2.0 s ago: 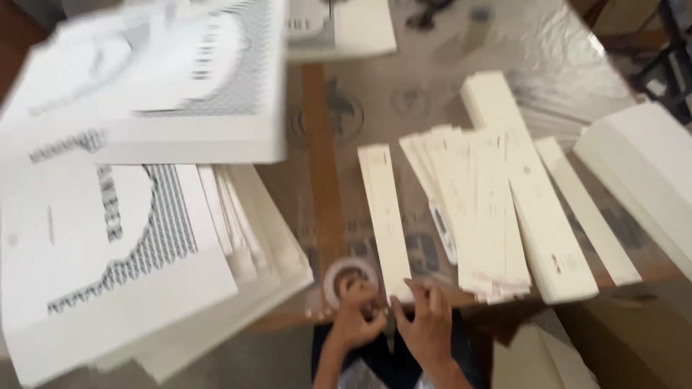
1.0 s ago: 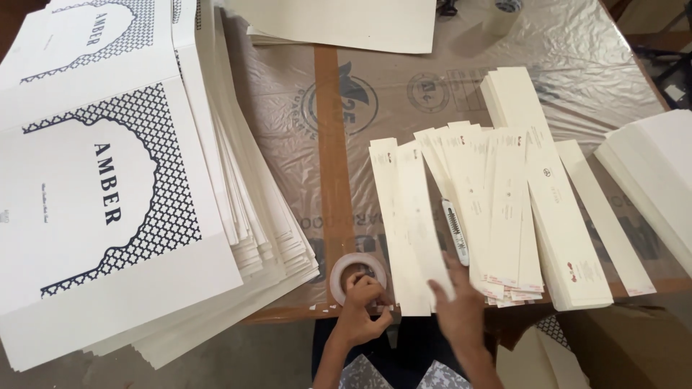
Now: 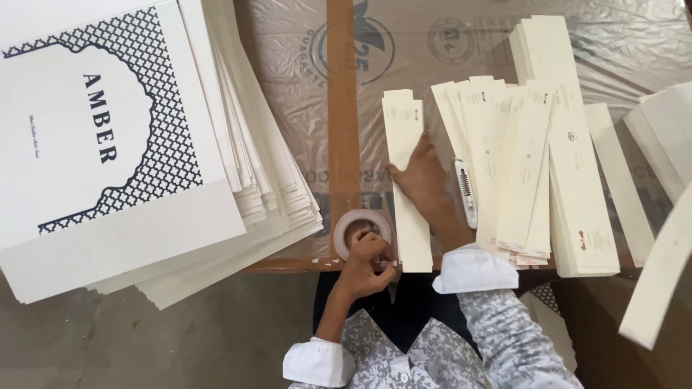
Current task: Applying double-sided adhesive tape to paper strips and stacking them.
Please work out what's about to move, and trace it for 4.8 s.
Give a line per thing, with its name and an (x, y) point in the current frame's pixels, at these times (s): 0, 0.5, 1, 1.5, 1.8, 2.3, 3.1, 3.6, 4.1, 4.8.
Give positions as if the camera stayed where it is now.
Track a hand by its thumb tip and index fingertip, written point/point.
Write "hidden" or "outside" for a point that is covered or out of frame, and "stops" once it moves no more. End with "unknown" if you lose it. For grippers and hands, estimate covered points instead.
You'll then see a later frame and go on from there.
double-sided tape roll: (362, 236) (369, 239) (373, 242) (370, 241) (373, 244) (371, 242) (370, 242) (329, 210) (360, 228) (373, 226)
cream paper strip: hidden (576, 178) (570, 191) (567, 165) (529, 160) (536, 179) hidden hidden hidden hidden
cream paper strip: hidden hidden hidden hidden hidden hidden hidden hidden (683, 351) (469, 173)
left hand: (391, 266)/(387, 264) (393, 268)/(394, 265) (390, 270)/(391, 267) (389, 269)/(390, 265) (392, 271)/(391, 269) (389, 269)/(389, 266) (383, 267)/(381, 263) (339, 233)/(336, 234) (367, 248)/(369, 244) (394, 252)/(395, 251)
right hand: (387, 166)/(429, 132) (460, 221)/(490, 203) (549, 264)/(567, 271) (541, 252)/(545, 235) (530, 250)/(528, 229) (524, 270)/(523, 246) (561, 349)/(567, 347) outside (647, 382)/(654, 388) (547, 242)/(536, 225)

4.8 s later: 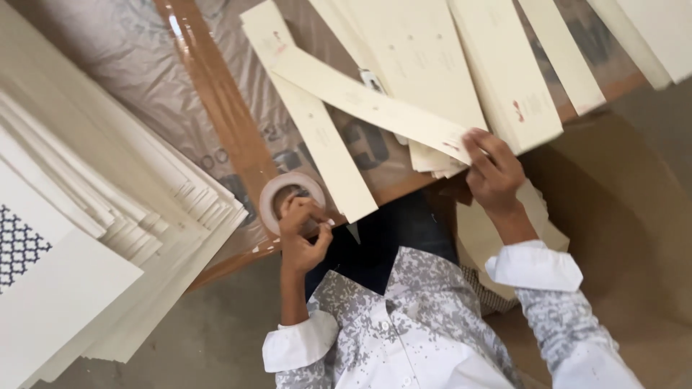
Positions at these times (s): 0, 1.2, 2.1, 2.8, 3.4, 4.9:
double-sided tape roll: (292, 203) (284, 210) (275, 204) (270, 202) (263, 211) (267, 215)
cream paper strip: (374, 106) (411, 44) (401, 47) stops
left hand: (326, 222)/(325, 221) (320, 225)/(316, 222) (321, 218)/(318, 209) (313, 206)/(303, 177) (322, 211)/(310, 195) (313, 172)/(282, 160)
right hand: (478, 153)/(462, 139) (470, 156)/(453, 139) (327, 217)/(332, 215) (330, 238)/(334, 231) (358, 218)/(352, 219) (344, 202)/(342, 197)

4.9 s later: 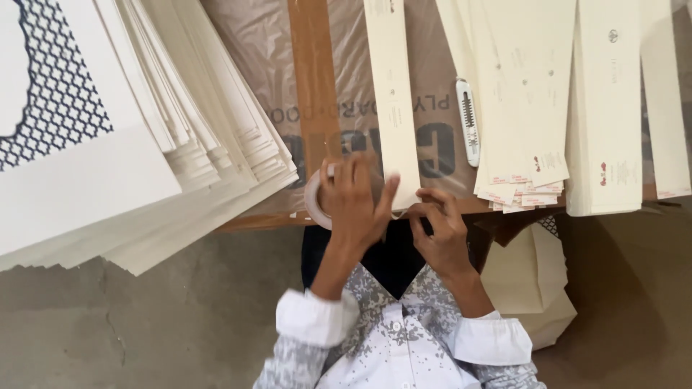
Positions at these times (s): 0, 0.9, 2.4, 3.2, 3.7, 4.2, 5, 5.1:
double-sided tape roll: (337, 197) hidden (335, 195) (323, 188) (322, 183) stops
cream paper strip: (394, 97) (394, 110) (403, 189) stops
left hand: (397, 173)/(370, 151) outside (350, 226)/(352, 210) (381, 209)/(374, 204) (380, 201)/(373, 199) stops
right hand: (411, 211)/(413, 206) (407, 209)/(411, 203) (424, 244)/(432, 242) (423, 206)/(428, 208) (421, 197)/(427, 198) (418, 197)/(426, 200) (427, 212)/(428, 203) (417, 213)/(417, 202)

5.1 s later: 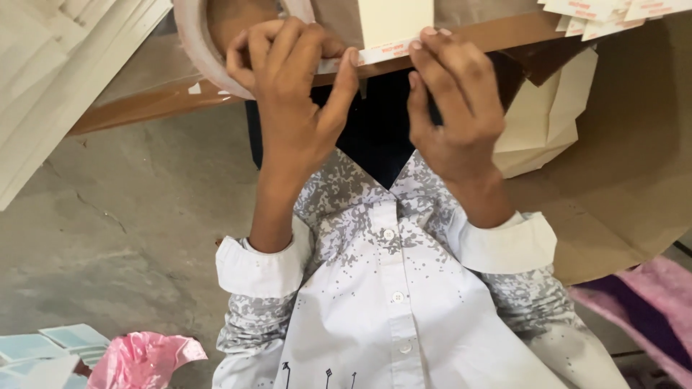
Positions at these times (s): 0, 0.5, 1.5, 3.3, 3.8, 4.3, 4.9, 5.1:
double-sided tape roll: (244, 27) (239, 30) (266, 35) hidden hidden hidden (209, 16) (210, 15)
cream paper strip: (396, 24) (396, 24) (396, 24) (396, 24) (396, 24) outside outside outside
left hand: (356, 55)/(341, 52) (350, 57)/(337, 51) (361, 99)/(344, 95) unknown
right hand: (420, 70)/(420, 47) (399, 84)/(402, 44) (391, 95)/(383, 51) (343, 48)/outside (351, 28)/outside (356, 32)/(346, 9) outside (344, 24)/outside

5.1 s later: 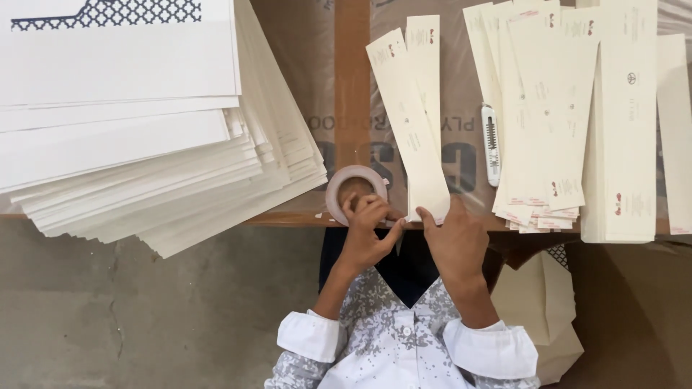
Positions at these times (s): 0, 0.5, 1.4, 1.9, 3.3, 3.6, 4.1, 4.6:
double-sided tape roll: (356, 196) (356, 192) (356, 190) (358, 193) (356, 186) (356, 182) stops
cream paper strip: (411, 124) (416, 116) (438, 130) (535, 162) stops
cream paper strip: (425, 56) (405, 139) (426, 191) stops
right hand: (417, 210)/(445, 203) (419, 208)/(449, 201) (458, 199)/(459, 197) (541, 184)/(566, 183) (436, 211)/(438, 207) (411, 221)/(416, 213) (409, 235)/(414, 237) (423, 235)/(428, 241)

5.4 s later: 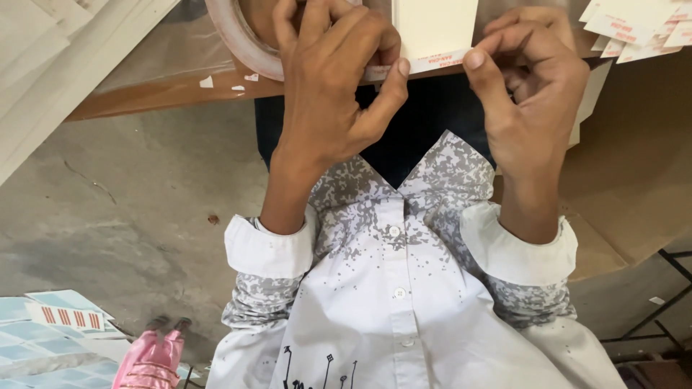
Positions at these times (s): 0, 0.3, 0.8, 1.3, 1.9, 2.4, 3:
left hand: (398, 62)/(388, 56) (397, 65)/(386, 61) (397, 64)/(386, 60) (394, 60)/(381, 63) (390, 59)/(379, 59) (386, 64)/(371, 60) (394, 68)/(378, 63)
right hand: (471, 50)/(480, 57) (467, 49)/(477, 54) (463, 49)/(472, 55) (458, 43)/(471, 49) (454, 43)/(469, 50) (476, 72)/(484, 61) (427, 96)/(401, 58)

